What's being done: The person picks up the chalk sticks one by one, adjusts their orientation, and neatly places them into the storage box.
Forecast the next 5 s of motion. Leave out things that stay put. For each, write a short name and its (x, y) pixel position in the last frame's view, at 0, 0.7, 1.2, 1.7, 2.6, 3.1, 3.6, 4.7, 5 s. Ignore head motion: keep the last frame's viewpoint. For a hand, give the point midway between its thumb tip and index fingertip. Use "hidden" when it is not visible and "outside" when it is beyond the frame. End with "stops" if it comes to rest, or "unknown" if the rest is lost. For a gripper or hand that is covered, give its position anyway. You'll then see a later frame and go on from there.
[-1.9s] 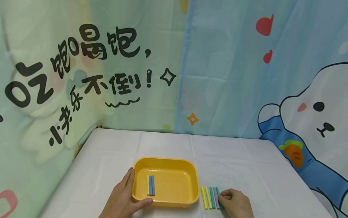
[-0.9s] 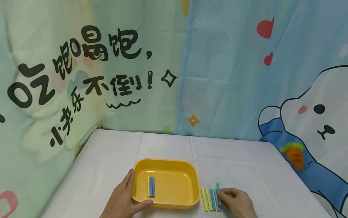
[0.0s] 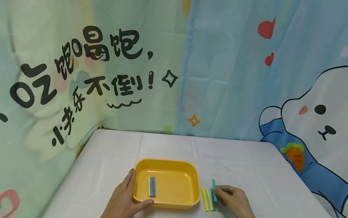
green chalk stick: (215, 190) (208, 187) (200, 183) (196, 177) (179, 176) (172, 178) (163, 180) (157, 186) (157, 186)
right hand: (223, 183) (216, 179) (210, 175) (205, 171) (190, 170) (183, 171) (176, 174) (170, 180) (169, 180)

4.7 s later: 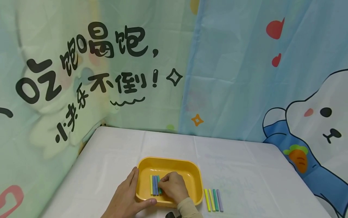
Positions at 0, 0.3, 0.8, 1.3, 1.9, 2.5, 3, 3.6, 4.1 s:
right hand: (172, 179) (172, 179) (174, 178) (180, 176) (192, 174) (202, 174) (210, 175) (226, 180) (230, 191)

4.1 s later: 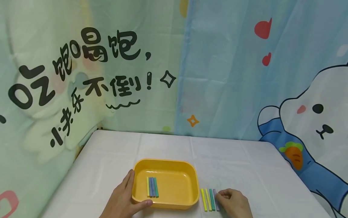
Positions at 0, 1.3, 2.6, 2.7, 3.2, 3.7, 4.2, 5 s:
light purple chalk stick: (216, 200) (217, 199) (215, 192) (215, 192) (211, 187) (203, 181) (192, 180) (178, 178)
right hand: (225, 190) (225, 192) (224, 184) (223, 184) (220, 178) (213, 173) (201, 171) (188, 169)

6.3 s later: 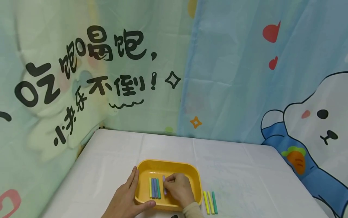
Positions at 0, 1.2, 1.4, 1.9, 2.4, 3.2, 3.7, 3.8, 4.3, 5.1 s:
green chalk stick: (214, 202) (214, 202) (214, 202) (214, 202) (214, 202) (214, 202) (214, 202) (214, 202) (215, 203) (217, 195)
right hand: (177, 178) (176, 176) (179, 175) (186, 175) (196, 174) (218, 180) (223, 190) (223, 192) (224, 194) (225, 187)

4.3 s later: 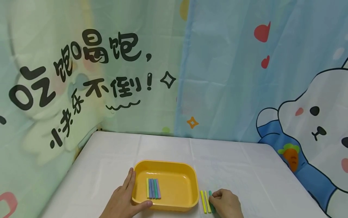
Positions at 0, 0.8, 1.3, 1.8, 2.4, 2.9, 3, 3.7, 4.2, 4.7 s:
green chalk stick: (212, 201) (214, 193) (210, 188) (204, 185) (196, 179) (192, 177) (190, 176) (181, 176) (174, 178) (170, 179)
right hand: (220, 193) (222, 185) (219, 179) (212, 175) (205, 169) (200, 167) (200, 167) (190, 167) (184, 169) (181, 171)

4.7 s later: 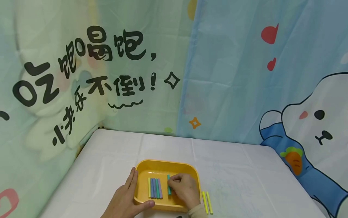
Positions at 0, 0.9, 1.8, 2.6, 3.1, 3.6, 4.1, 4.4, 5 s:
right hand: (181, 176) (177, 179) (178, 178) (187, 177) (196, 177) (203, 178) (213, 182) (217, 185) (219, 192)

